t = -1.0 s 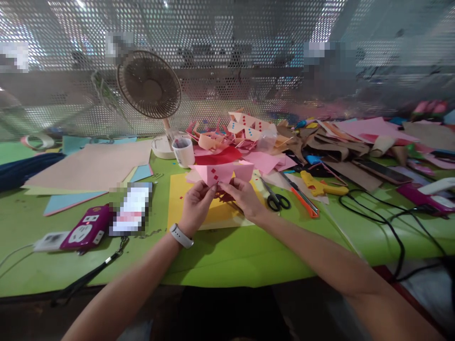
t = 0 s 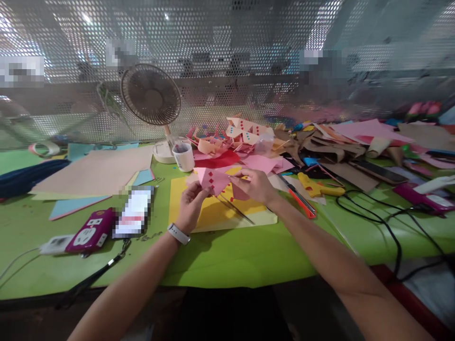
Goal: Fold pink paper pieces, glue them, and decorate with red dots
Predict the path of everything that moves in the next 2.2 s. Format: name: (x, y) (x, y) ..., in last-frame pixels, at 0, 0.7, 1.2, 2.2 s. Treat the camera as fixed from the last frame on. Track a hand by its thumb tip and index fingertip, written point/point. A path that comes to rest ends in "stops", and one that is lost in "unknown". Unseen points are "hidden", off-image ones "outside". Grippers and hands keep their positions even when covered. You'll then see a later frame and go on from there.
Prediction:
pink folded paper strip with red diamonds: (221, 180) (219, 185) (217, 174) (191, 175)
left hand: (213, 188)/(212, 186) (210, 183)/(208, 184) (222, 192)/(222, 186) (204, 179)/(203, 180)
right hand: (231, 177)/(231, 178) (224, 183)/(229, 191) (229, 175)/(231, 182) (315, 149)/(310, 157)

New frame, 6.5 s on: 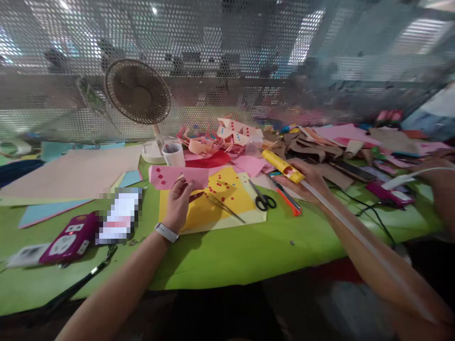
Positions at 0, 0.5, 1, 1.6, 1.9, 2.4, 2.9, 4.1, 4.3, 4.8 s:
pink folded paper strip with red diamonds: (178, 175) (179, 175) (174, 175) (176, 175) (177, 175) (180, 176) (190, 179) stops
yellow hot glue gun: (283, 167) (303, 185) (297, 186) stops
left hand: (196, 181)/(195, 180) (196, 181)/(194, 179) (192, 179)/(190, 178) (191, 180)/(191, 179) (193, 180)/(192, 179) (195, 182)/(195, 179) (209, 187)/(208, 184) stops
right hand: (275, 178)/(279, 171) (308, 194)/(302, 185) (299, 176)/(295, 172) (220, 184)/(219, 182) (220, 186)/(219, 185) (219, 182)/(220, 181) (212, 180)/(211, 180) (212, 180)/(209, 181) (211, 180)/(208, 180) (213, 178)/(211, 175)

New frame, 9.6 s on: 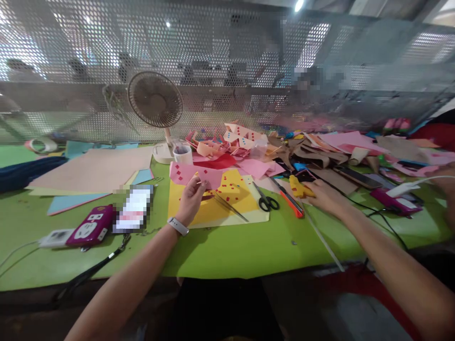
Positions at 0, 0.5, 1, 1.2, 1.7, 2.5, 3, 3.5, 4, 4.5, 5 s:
yellow hot glue gun: (299, 189) (279, 188) (249, 188) (233, 188) (232, 188) (232, 188) (233, 187) (233, 188) (233, 187) (235, 185) (300, 175)

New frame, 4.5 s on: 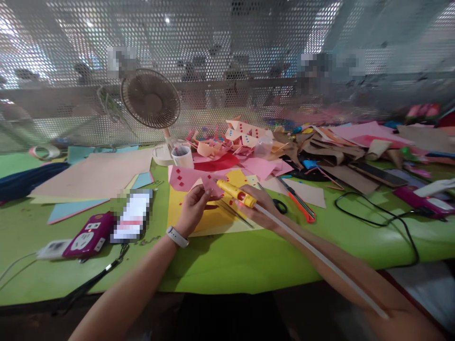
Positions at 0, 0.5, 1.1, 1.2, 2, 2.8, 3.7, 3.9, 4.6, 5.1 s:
pink folded paper strip with red diamonds: (197, 178) (196, 178) (187, 176) (187, 176) (189, 177) (186, 177) (187, 177) stops
yellow hot glue gun: (236, 193) (311, 177) (311, 188) stops
metal tweezers: (238, 215) (238, 215) (238, 215) (238, 215) (238, 215) (236, 204) (244, 182) (243, 184) (238, 192) (238, 189)
left hand: (215, 190)/(213, 191) (213, 189)/(210, 190) (206, 184)/(203, 187) stops
right hand: (238, 202)/(239, 201) (302, 190)/(307, 181) (316, 192)/(312, 186) (311, 187)/(308, 182) (238, 188)/(237, 187) (243, 203)/(242, 200) (233, 181)/(235, 184) (231, 185)/(232, 186) (226, 195)/(227, 195) (228, 190)/(228, 192)

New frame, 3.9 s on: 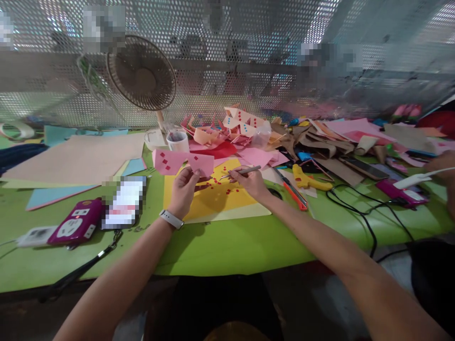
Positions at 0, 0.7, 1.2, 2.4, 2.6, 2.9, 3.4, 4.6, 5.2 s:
pink folded paper strip with red diamonds: (184, 163) (186, 163) (187, 162) (188, 163) (192, 164) (203, 168) (204, 168) (204, 168) (206, 171)
metal tweezers: (242, 171) (236, 180) (237, 176) (248, 169) (257, 162) (254, 164) (256, 165) (256, 167) (255, 169)
left hand: (203, 170)/(201, 172) (204, 171)/(202, 173) (205, 171)/(203, 172) (206, 172)/(204, 173) (209, 174)/(207, 175) (220, 179)/(216, 179) (222, 181)/(218, 180) (221, 182)/(219, 181) (219, 180)/(218, 186)
right hand: (229, 173)/(230, 175) (224, 182)/(224, 183) (226, 178)/(225, 180) (235, 167)/(235, 171) (246, 158)/(244, 163) (242, 162)/(241, 166) (242, 163)/(240, 166) (238, 168)/(238, 170) (237, 173)/(235, 173)

